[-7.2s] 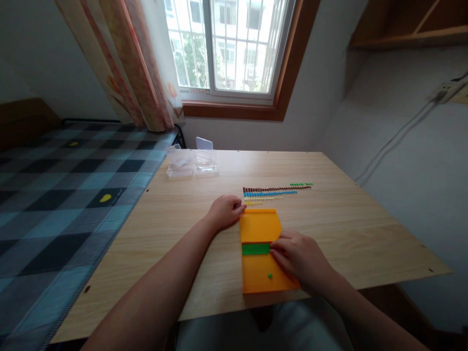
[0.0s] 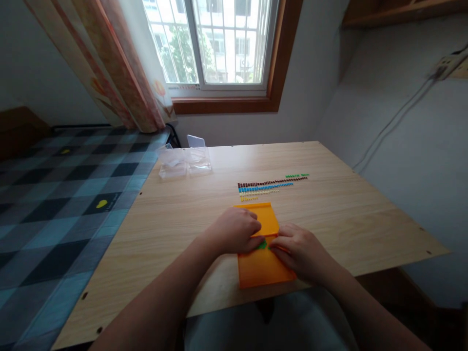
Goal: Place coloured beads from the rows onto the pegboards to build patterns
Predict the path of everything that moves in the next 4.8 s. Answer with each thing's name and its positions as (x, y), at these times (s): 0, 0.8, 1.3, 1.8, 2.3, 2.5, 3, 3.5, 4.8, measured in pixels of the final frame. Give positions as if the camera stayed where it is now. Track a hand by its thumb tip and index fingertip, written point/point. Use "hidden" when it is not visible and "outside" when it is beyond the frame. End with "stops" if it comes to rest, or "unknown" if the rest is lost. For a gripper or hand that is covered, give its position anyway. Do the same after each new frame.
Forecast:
left hand: (261, 238)/(248, 239) (263, 248)/(256, 245) (263, 249)/(256, 245) (263, 248)/(256, 245) (262, 248)/(256, 245) (264, 248)/(256, 245) (263, 247)/(256, 245) (260, 238)/(252, 241) (236, 202)/(228, 213)

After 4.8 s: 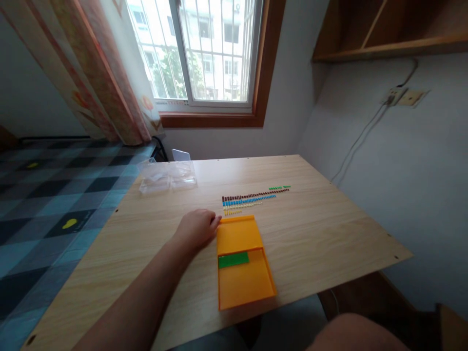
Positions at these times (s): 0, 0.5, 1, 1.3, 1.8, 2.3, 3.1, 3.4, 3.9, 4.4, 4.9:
small green bead: hidden hidden hidden hidden hidden hidden hidden hidden (267, 206) (263, 235) (258, 267)
left hand: (220, 217)/(212, 229) (222, 219)/(213, 230) (223, 220)/(215, 231) (223, 219)/(213, 231) (222, 222)/(211, 233) (222, 225)/(210, 234) stops

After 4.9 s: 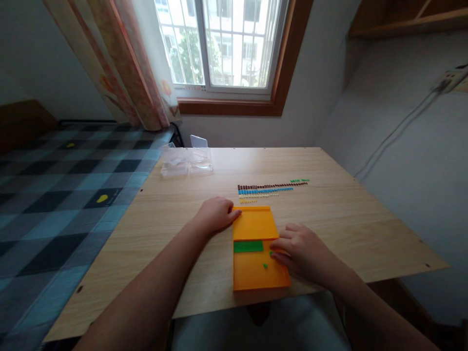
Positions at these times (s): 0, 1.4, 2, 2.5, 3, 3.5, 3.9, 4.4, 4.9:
small green bead: (271, 254) (263, 246) hidden hidden hidden hidden hidden hidden hidden
small green bead: (265, 266) (265, 266) (265, 265) (269, 256) (266, 247) (265, 244) stops
right hand: (275, 253)/(278, 258) (268, 246)/(265, 252) (272, 264)/(269, 269) (273, 256)/(275, 264) (273, 250)/(269, 254) (272, 247)/(267, 250) (271, 247)/(266, 250) (271, 247)/(267, 250) (291, 225)/(284, 224)

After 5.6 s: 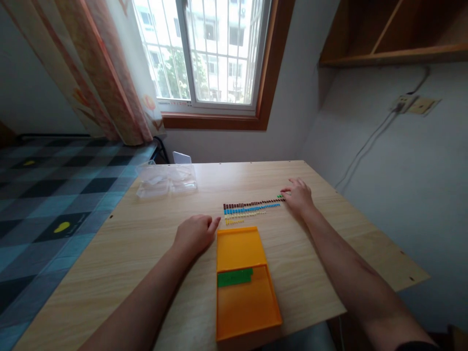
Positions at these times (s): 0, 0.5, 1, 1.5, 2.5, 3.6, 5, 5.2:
small green bead: hidden hidden hidden (269, 214) hidden (262, 293) (254, 278) (253, 278)
left hand: (218, 218)/(210, 233) (218, 217)/(210, 232) (217, 217)/(210, 233) (221, 225)/(211, 234) (221, 235)/(221, 238) (222, 235)/(220, 239) (228, 236)/(220, 238) (228, 236)/(220, 238)
right hand: (282, 193)/(281, 192) (281, 194)/(280, 193) (280, 192)/(279, 192) (272, 215)/(268, 219) (267, 291)/(271, 296) (267, 286)/(272, 290) (261, 276)/(268, 282) (261, 273)/(267, 280)

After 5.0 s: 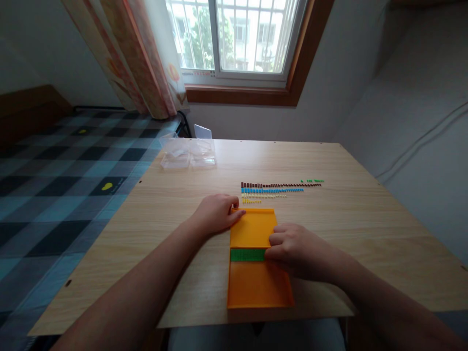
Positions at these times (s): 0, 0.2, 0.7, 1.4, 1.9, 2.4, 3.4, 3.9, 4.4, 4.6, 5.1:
left hand: (242, 213)/(234, 214) (242, 212)/(233, 214) (242, 212)/(234, 214) (238, 203)/(231, 211) stops
right hand: (272, 255)/(279, 263) (273, 253)/(278, 261) (272, 256)/(278, 263) (316, 176)/(309, 174) (319, 170)/(313, 167) (303, 177)/(304, 177) (300, 178)/(300, 178) stops

